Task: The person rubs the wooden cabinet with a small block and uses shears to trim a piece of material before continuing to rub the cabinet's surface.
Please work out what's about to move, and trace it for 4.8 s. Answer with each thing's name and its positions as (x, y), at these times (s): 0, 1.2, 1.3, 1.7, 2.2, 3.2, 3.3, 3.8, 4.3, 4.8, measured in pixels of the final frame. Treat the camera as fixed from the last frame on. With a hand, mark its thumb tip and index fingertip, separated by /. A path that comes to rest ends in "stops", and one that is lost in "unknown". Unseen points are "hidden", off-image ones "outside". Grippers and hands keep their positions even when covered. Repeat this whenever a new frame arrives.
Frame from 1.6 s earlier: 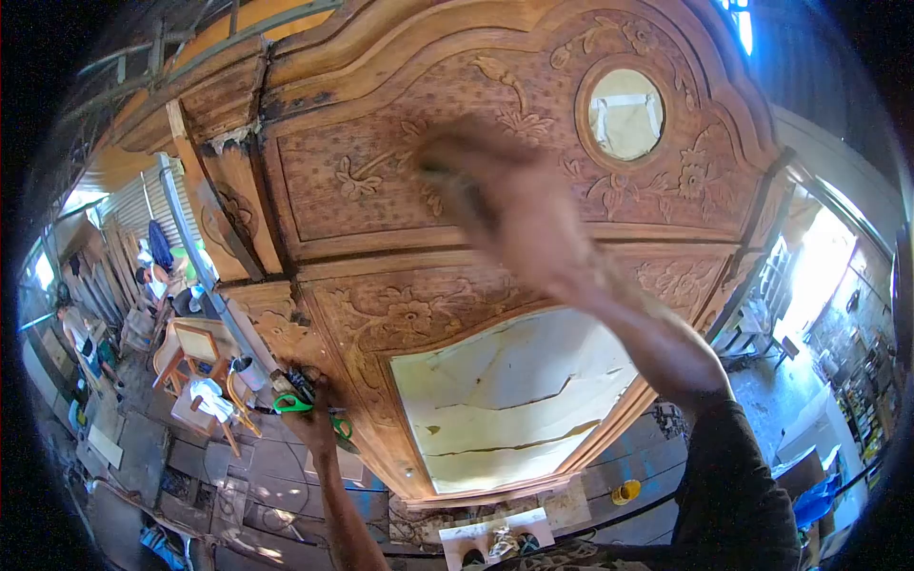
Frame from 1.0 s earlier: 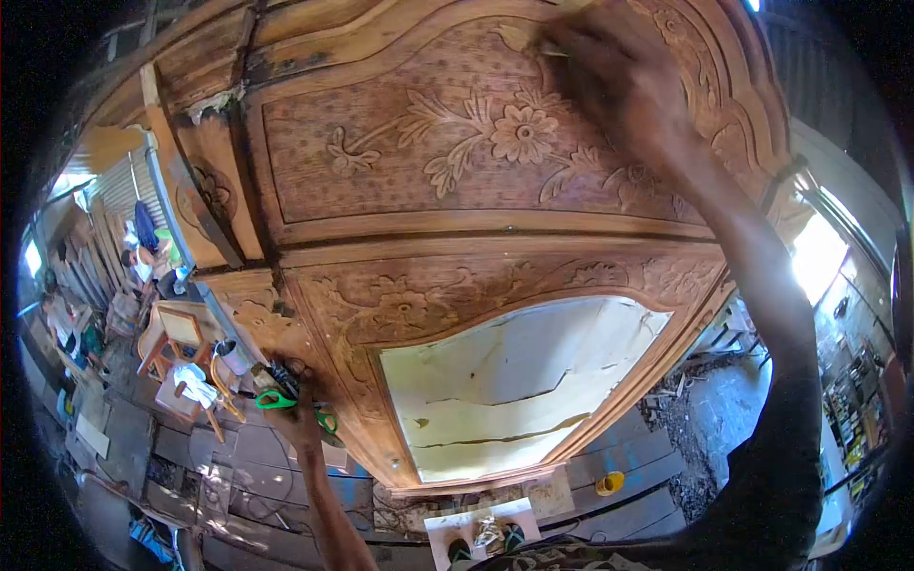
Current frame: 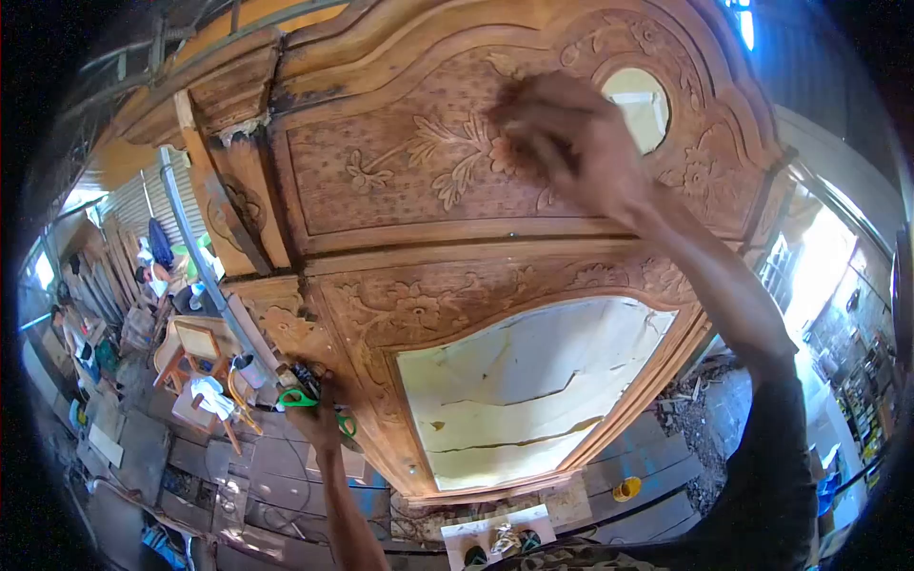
small dark sanding block: (531, 140) (620, 130) (616, 110) (523, 219) (473, 182) (321, 213) (309, 180) (362, 201) (324, 210) (303, 203)
right hand: (543, 113)/(526, 99) (611, 124)/(603, 97) (591, 123)/(586, 77) (499, 225)/(486, 201) (454, 185)/(440, 165) (314, 226)/(304, 201) (303, 197)/(293, 170) (347, 216)/(342, 190) (324, 214)/(311, 201) (303, 201)/(301, 196)

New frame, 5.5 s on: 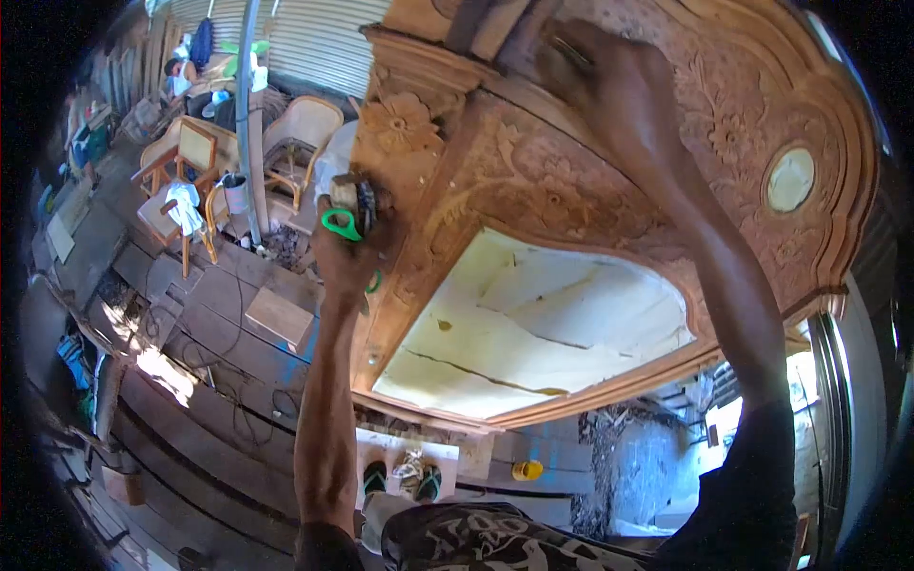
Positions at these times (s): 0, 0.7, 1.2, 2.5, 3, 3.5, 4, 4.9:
small dark sanding block: (571, 53) (615, 75) (569, 60) (574, 61) (558, 59) (598, 10) (621, 17) (730, 282)
right hand: (562, 65)/(569, 36) (577, 71)/(582, 43) (600, 99)/(556, 61) (615, 92)/(568, 58) (595, 80)/(544, 49) (634, 44)/(614, 3) (632, 37)/outside (724, 293)/(723, 275)

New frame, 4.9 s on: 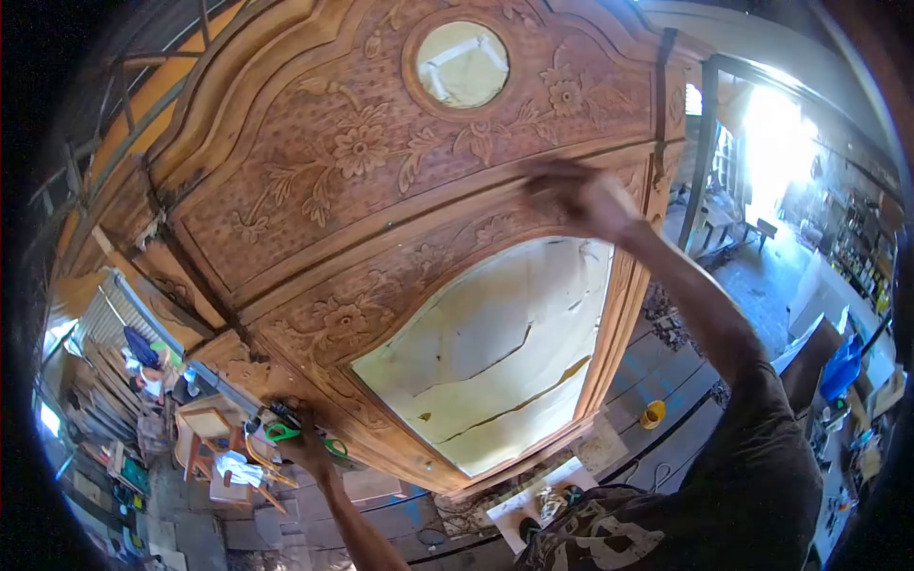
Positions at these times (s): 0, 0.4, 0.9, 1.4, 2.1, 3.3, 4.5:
small dark sanding block: (550, 188) (595, 160) (672, 129) (612, 87) (646, 102) (616, 68) (348, 121)
left hand: (305, 407)/(284, 403) (294, 410)/(271, 410) (296, 410)/(270, 409) (293, 412)/(271, 412) (291, 413)/(259, 414) (302, 411)/(276, 412) (302, 407)/(289, 414)
right hand: (556, 202)/(535, 193) (605, 166)/(591, 151) (676, 123)/(674, 105) (612, 98)/(609, 92) (647, 110)/(650, 91) (611, 59)/(608, 49) (363, 145)/(320, 133)

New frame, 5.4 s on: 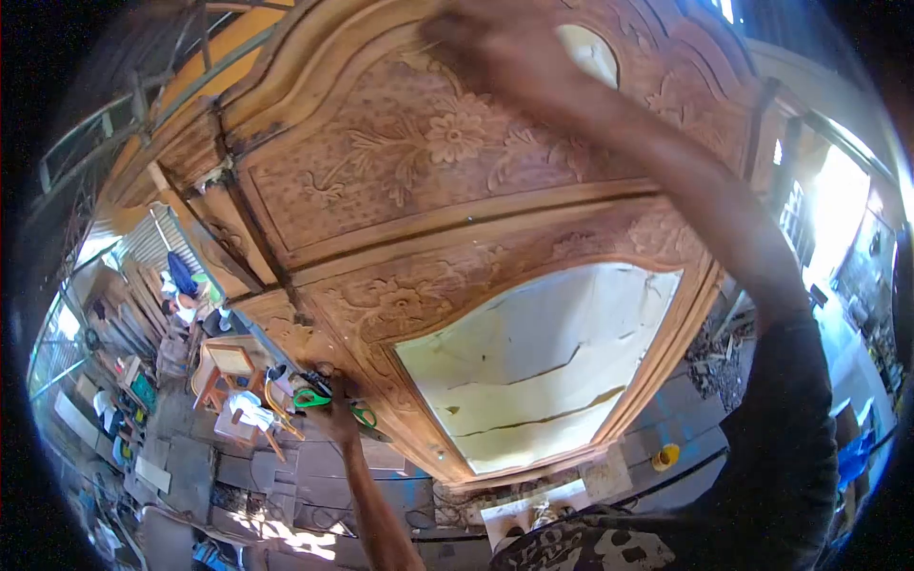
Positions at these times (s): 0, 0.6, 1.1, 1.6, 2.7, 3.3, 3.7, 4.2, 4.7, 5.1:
small dark sanding block: (454, 40) (512, 255) (644, 194) (646, 157) (636, 200) (705, 267) (710, 259) (714, 211) (617, 329) (592, 478)
green-handled shears: (323, 404) (320, 400) (367, 457) (423, 508) (421, 538) (435, 560) (429, 545) (399, 560) (459, 518) (473, 526)
left hand: (338, 376)/(313, 372) (336, 374)/(316, 366) (378, 431)/(341, 425) (434, 488)/(403, 477) (437, 525)/(405, 512) (450, 545)/(430, 533) (457, 539)/(429, 522) (412, 541)/(392, 523) (482, 508)/(465, 496) (494, 517)/(480, 514)
right hand: (465, 58)/(441, 36) (534, 279)/(507, 238) (630, 198)/(628, 168) (649, 160)/(649, 117) (637, 234)/(631, 210) (710, 254)/(711, 239) (705, 252)/(710, 234) (719, 216)/(735, 202) (612, 334)/(613, 319) (576, 483)/(576, 475)

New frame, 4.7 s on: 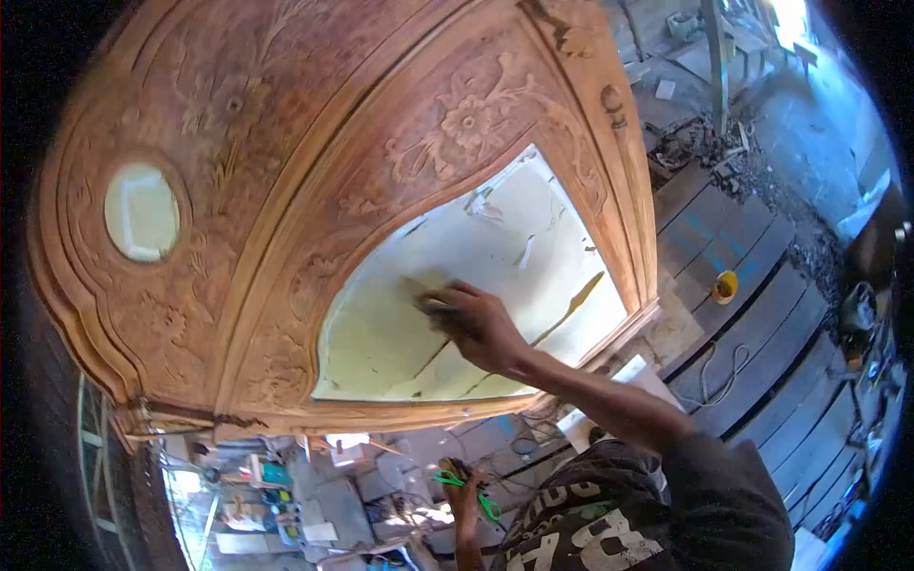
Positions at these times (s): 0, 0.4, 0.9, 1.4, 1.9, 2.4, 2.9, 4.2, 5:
small dark sanding block: (440, 307) (584, 409) (608, 383) (483, 423) (234, 398) (232, 409) (228, 408) (230, 401) (234, 402)
green-handled shears: (463, 488) (481, 490) (543, 539) (490, 521) (527, 463) (567, 471) (558, 472) (566, 477) (568, 473)
left hand: (481, 473)/(464, 465) (497, 476)/(486, 476) (549, 528)/(532, 529) (497, 507)/(495, 508) (533, 449)/(510, 446) (567, 459)/(555, 462) (563, 459)/(551, 461) (568, 465)/(552, 469) (571, 463)/(556, 466)
right hand: (435, 318)/(425, 301) (563, 423)/(569, 408) (593, 372)/(592, 370) (473, 428)/(470, 408) (241, 388)/(225, 406) (238, 398)/(224, 417) (228, 393)/(223, 415) (238, 392)/(224, 407) (241, 395)/(229, 408)

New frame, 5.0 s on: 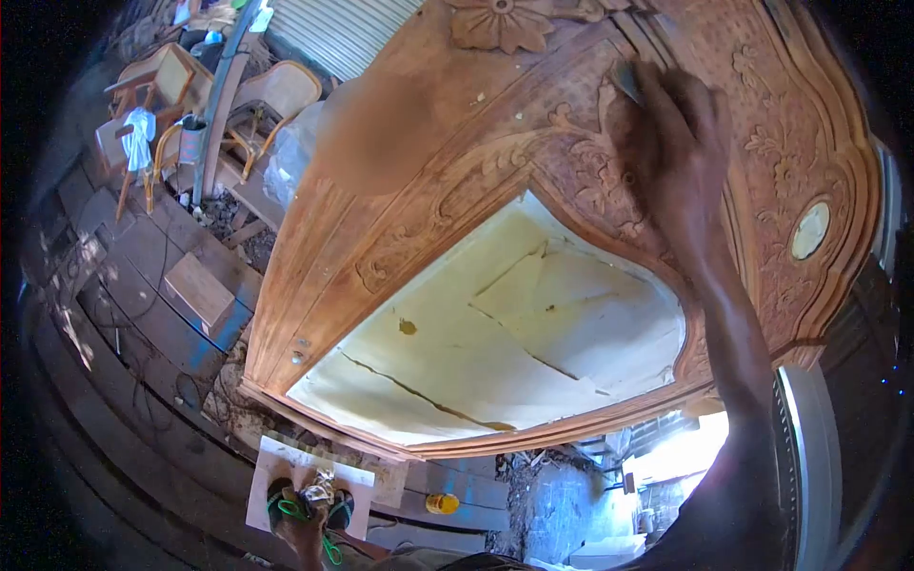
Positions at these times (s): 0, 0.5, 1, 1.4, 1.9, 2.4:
small dark sanding block: (628, 80) (638, 81) (640, 76) (632, 68) (647, 98) (695, 80)
right hand: (642, 118)/(638, 70) (653, 111)/(646, 54) (645, 108)/(652, 67) (638, 107)/(643, 52) (664, 131)/(663, 81) (681, 77)/(690, 58)

